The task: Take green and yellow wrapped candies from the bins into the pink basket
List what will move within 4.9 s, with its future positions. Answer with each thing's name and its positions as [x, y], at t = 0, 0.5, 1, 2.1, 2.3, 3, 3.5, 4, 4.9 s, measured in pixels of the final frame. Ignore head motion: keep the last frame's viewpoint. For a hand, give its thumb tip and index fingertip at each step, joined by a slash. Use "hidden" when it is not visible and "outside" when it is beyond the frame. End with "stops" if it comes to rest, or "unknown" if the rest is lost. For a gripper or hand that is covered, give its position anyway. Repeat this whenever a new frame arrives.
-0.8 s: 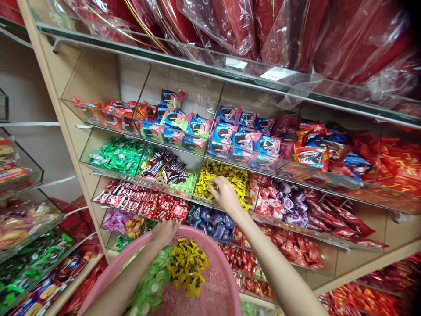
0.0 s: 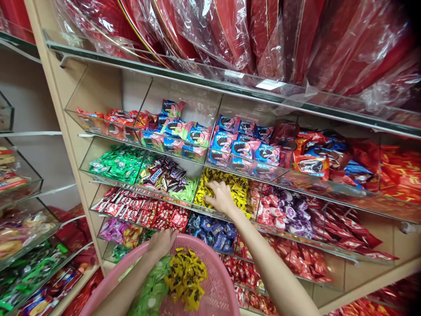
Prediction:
pink plastic basket: [170, 290] [170, 289] [170, 291] [170, 294] [168, 296] [168, 306] [167, 309] [169, 309] [169, 288]
handful of yellow candies: hidden [215, 185] [212, 186] [214, 194] [213, 194] [189, 253] [182, 261] [186, 260] hidden
right hand: [206, 196]/[206, 184] [213, 188]/[214, 186] [210, 188]/[211, 184] [212, 201]/[213, 198] [213, 200]/[212, 198] [189, 259]/[191, 254] [184, 271]/[185, 260] [187, 267]/[188, 253] [211, 189]/[206, 179]

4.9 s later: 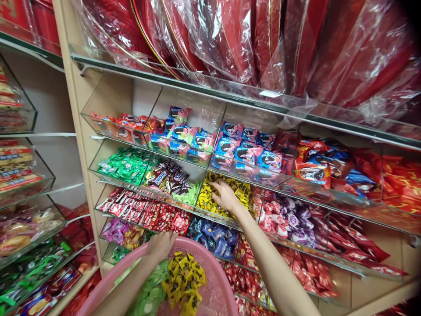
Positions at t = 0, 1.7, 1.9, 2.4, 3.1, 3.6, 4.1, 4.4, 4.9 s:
pink plastic basket: [168, 291] [166, 290] [167, 290] [166, 290] [165, 291] [164, 293] [163, 297] [162, 304] [164, 312]
handful of yellow candies: hidden [215, 191] [217, 189] [214, 195] [212, 196] [212, 195] [211, 195] [212, 194] [224, 197]
right hand: [214, 193]/[209, 183] [211, 191]/[216, 189] [213, 192]/[217, 192] [209, 203]/[212, 199] [207, 204]/[210, 198] [205, 203]/[214, 201] [205, 204]/[214, 200] [206, 201]/[215, 199] [219, 204]/[224, 204]

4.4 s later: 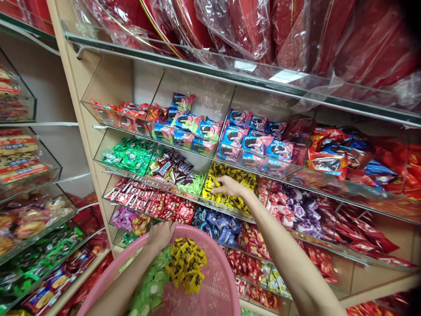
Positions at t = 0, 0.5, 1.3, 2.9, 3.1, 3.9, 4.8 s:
pink plastic basket: [170, 284] [171, 291] [170, 294] [169, 301] [168, 301] [168, 303] [169, 299]
handful of yellow candies: [216, 184] [229, 187] [203, 250] [202, 270] [202, 278] [199, 272] [201, 267]
right hand: [211, 192]/[219, 190] [224, 195]/[229, 194] [205, 250]/[205, 246] [207, 285]/[205, 278] [207, 304]/[203, 290] [206, 289]/[201, 270] [208, 266]/[206, 264]

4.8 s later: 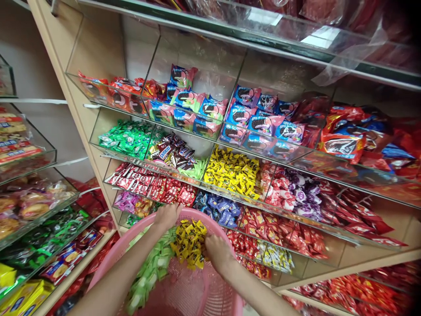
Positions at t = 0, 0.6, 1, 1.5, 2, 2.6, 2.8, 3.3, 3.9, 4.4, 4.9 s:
pink plastic basket: [172, 273] [174, 263] [174, 258] [174, 258] [173, 260] [174, 261] [173, 261] [173, 266] [171, 270] stops
handful of yellow candies: hidden hidden hidden [222, 169] [224, 177] [221, 176] [219, 175] [229, 173] [205, 230] [207, 227] [198, 227]
right hand: [209, 245]/[207, 243] [227, 173]/[223, 170] [221, 176]/[216, 172] [220, 175]/[222, 170] [223, 183]/[226, 175] [221, 183]/[221, 174] [222, 184]/[220, 174] [226, 179]/[226, 170] [212, 236]/[205, 230] [212, 230]/[207, 223] [200, 232]/[200, 227]

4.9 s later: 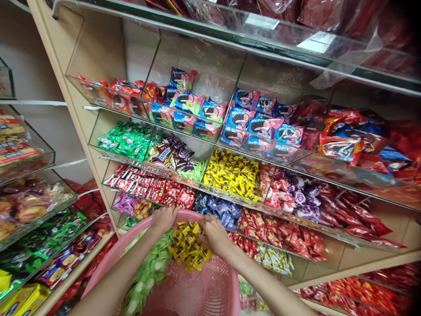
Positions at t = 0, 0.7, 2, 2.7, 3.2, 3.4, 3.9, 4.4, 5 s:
pink plastic basket: [170, 274] [172, 274] [174, 264] [174, 263] [174, 258] [175, 256] [174, 257] [174, 260] [172, 269]
right hand: [199, 235]/[200, 229] [198, 232]/[195, 228] [227, 177]/[231, 177] [228, 178]/[230, 178] [223, 183]/[226, 176] [229, 182]/[231, 175] [222, 176]/[222, 171] [221, 176]/[223, 172] [221, 170]/[226, 171]

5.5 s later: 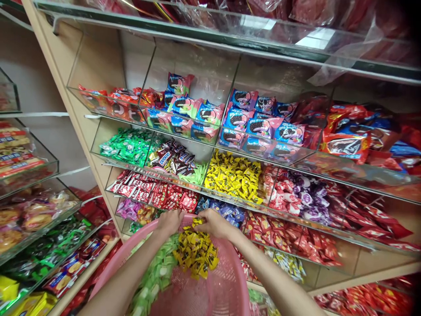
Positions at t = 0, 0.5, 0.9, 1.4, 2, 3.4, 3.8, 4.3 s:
pink plastic basket: [178, 278] [175, 275] [177, 277] [175, 277] [176, 274] [177, 269] [182, 273] [181, 272]
left hand: [186, 210]/[180, 217] [183, 209]/[176, 216] [186, 209]/[178, 217] [184, 211]/[177, 218] [185, 220]/[177, 220] stops
right hand: [195, 228]/[201, 227] [204, 232]/[205, 226] [197, 229]/[197, 224] [189, 231]/[187, 224] [185, 237]/[187, 227] [231, 179]/[230, 173] [218, 185]/[221, 182] [219, 183]/[226, 180]

